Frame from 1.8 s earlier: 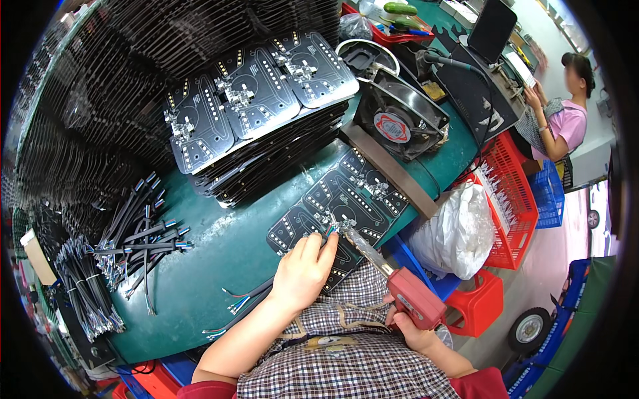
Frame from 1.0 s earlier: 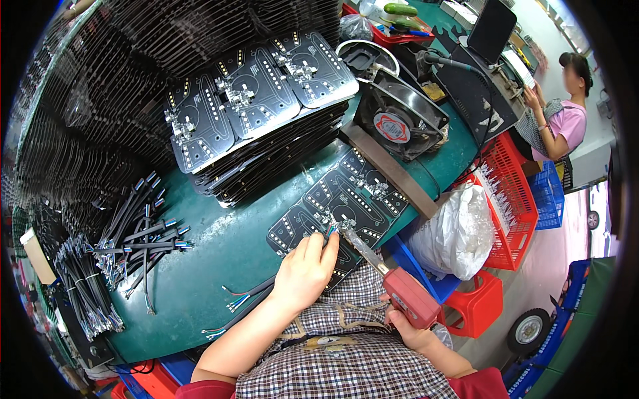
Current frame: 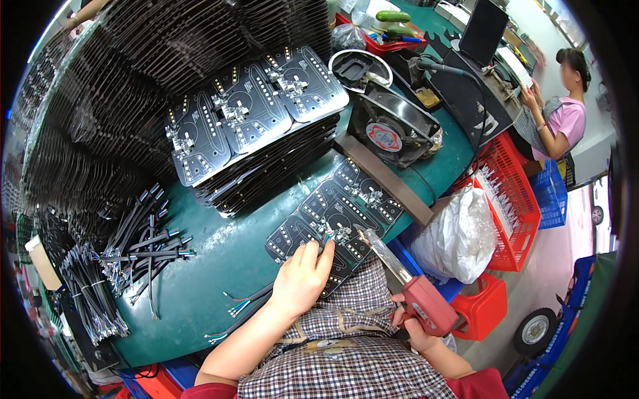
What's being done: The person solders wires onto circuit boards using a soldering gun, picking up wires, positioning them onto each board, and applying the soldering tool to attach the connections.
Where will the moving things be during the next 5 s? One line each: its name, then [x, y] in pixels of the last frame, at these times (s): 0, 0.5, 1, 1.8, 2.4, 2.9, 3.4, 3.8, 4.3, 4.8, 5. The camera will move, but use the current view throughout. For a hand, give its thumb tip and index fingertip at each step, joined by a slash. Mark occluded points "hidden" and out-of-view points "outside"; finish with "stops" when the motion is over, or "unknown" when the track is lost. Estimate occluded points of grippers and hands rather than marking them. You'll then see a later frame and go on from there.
red soldering gun: [425, 301] [451, 288] [469, 286] [468, 283] [440, 286] [420, 301] [407, 302] [404, 303] [408, 303] [403, 299] [414, 304]
black cable with colored wire ends: [267, 293] [274, 285] [283, 275] [250, 307] [271, 290] [289, 276] [288, 283] stops
left hand: [320, 265]/[330, 242] [317, 226]/[330, 215] [323, 228]/[322, 224] [315, 240]/[313, 236] [321, 232]/[321, 229] [328, 230]/[325, 226] [334, 226]/[328, 224] [335, 225]/[331, 223] [336, 224]/[330, 222] [336, 223]/[330, 222] [333, 217]/[329, 214]
right hand: [397, 321]/[404, 284] [433, 311]/[429, 280] [457, 302]/[453, 275] [455, 302]/[455, 275] [426, 308]/[422, 277] [401, 324]/[407, 288] [383, 324]/[397, 287] [382, 325]/[398, 286] [383, 323]/[398, 286] [380, 320]/[396, 282] [386, 323]/[402, 286]

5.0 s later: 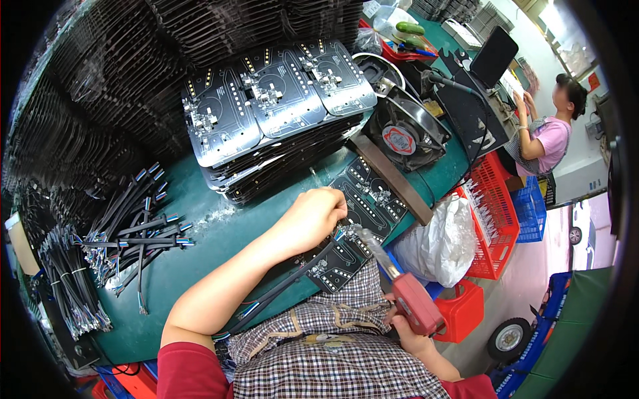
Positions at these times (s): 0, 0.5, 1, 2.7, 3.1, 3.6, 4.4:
red soldering gun: [412, 299] [427, 290] [428, 289] [408, 288] [407, 292] stops
black cable with colored wire ends: [290, 279] [289, 276] [289, 276] [268, 297] stops
left hand: [342, 213]/[337, 210] [335, 174]/[337, 171] [329, 165]/[331, 153] [325, 262]/[333, 234] stops
right hand: [386, 317]/[401, 283] [413, 310]/[405, 289] [415, 311]/[409, 286] [384, 311]/[393, 278] [385, 314]/[392, 280] stops

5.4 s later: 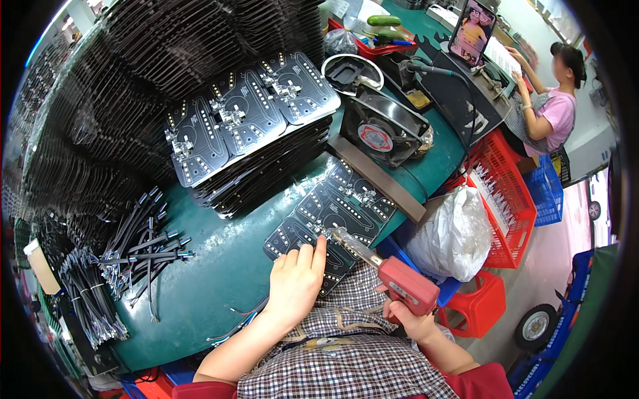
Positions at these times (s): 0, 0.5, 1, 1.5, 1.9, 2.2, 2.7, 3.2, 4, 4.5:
red soldering gun: [402, 281] [400, 281] [400, 284] [502, 249] [487, 175] [476, 171] [490, 176] [498, 181] [496, 180] [455, 179]
right hand: [388, 306]/[390, 273] [380, 304]/[386, 269] [382, 306]/[387, 275] [475, 258]/[478, 228] [479, 184]/[476, 169] [473, 178]/[472, 162] [492, 185]/[481, 167] [501, 197]/[491, 170] [496, 193]/[488, 174] [472, 178]/[455, 170]

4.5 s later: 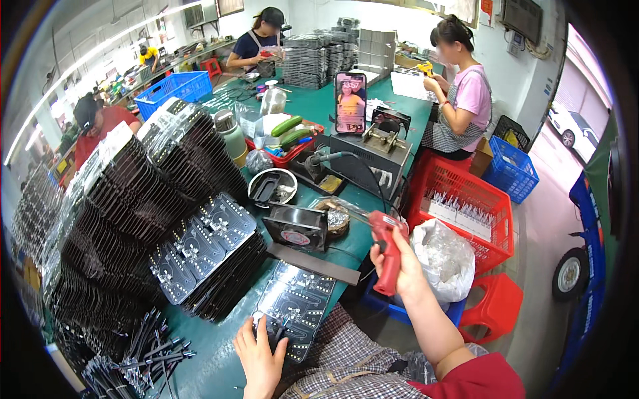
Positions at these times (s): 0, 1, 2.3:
red soldering gun: [385, 233] [364, 187] [367, 233]
left hand: [284, 343]/[263, 321] [300, 338]/[279, 321] [238, 375]/[217, 361]
right hand: [398, 226]/[382, 227] [368, 180]/[383, 189] [268, 210]/[267, 197]

